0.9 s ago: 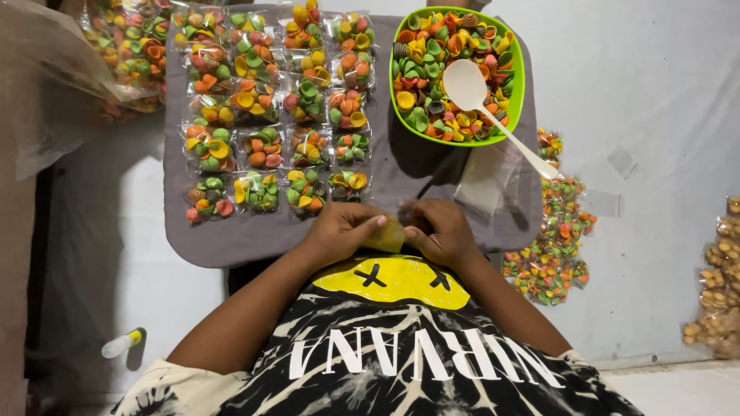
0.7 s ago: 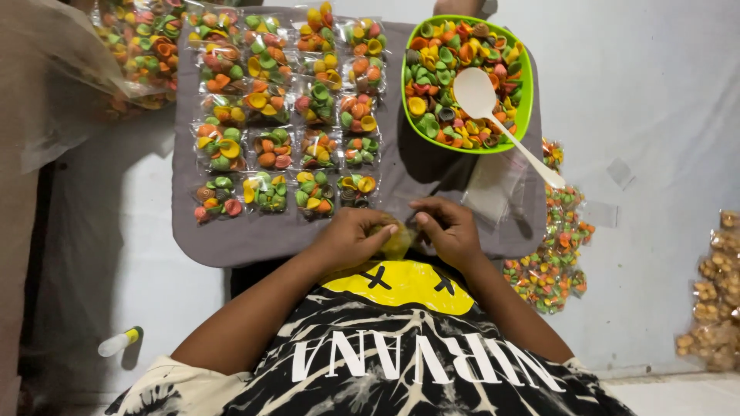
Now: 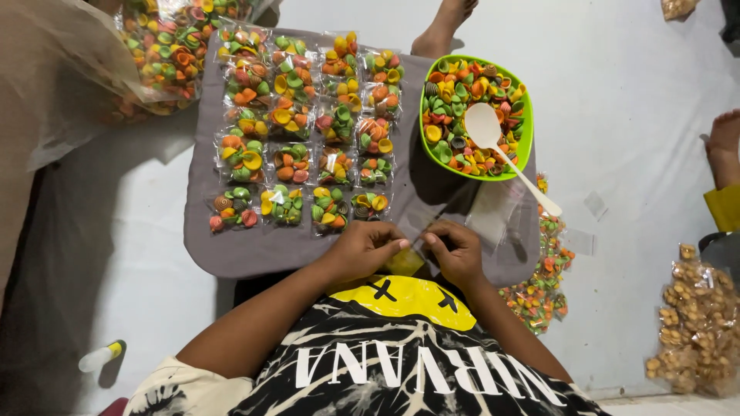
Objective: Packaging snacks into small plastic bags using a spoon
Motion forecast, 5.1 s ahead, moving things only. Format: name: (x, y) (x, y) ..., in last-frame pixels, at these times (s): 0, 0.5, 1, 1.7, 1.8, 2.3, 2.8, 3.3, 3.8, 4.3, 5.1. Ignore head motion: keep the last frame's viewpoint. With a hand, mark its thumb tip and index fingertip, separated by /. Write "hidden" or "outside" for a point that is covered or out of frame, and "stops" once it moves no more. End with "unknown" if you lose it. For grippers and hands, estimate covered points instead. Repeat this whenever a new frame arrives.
left hand: (405, 244)/(405, 249) (407, 242)/(407, 241) (409, 230)/(415, 239) (404, 231)/(421, 231) (405, 231)/(424, 233) (397, 229)/(417, 222) (403, 232)/(418, 221) (410, 240)/(421, 225) (406, 242)/(413, 229) (408, 245)/(418, 231) (405, 239)/(406, 240)
right hand: (427, 233)/(423, 237) (425, 237)/(423, 240) (422, 242)/(420, 244) (423, 244)/(420, 244) (421, 245)/(419, 244) (418, 247)/(421, 249) (431, 241)/(432, 208) (425, 234)/(424, 227) (431, 232)/(430, 232) (434, 232)/(433, 228) (430, 239)/(427, 232)

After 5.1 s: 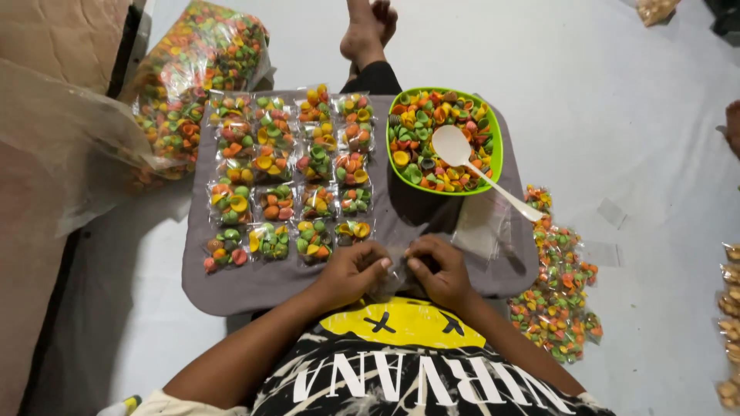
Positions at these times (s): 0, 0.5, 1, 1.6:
left hand: (388, 262)/(390, 264) (388, 261)/(389, 266) (381, 250)/(391, 257) (376, 243)/(382, 269)

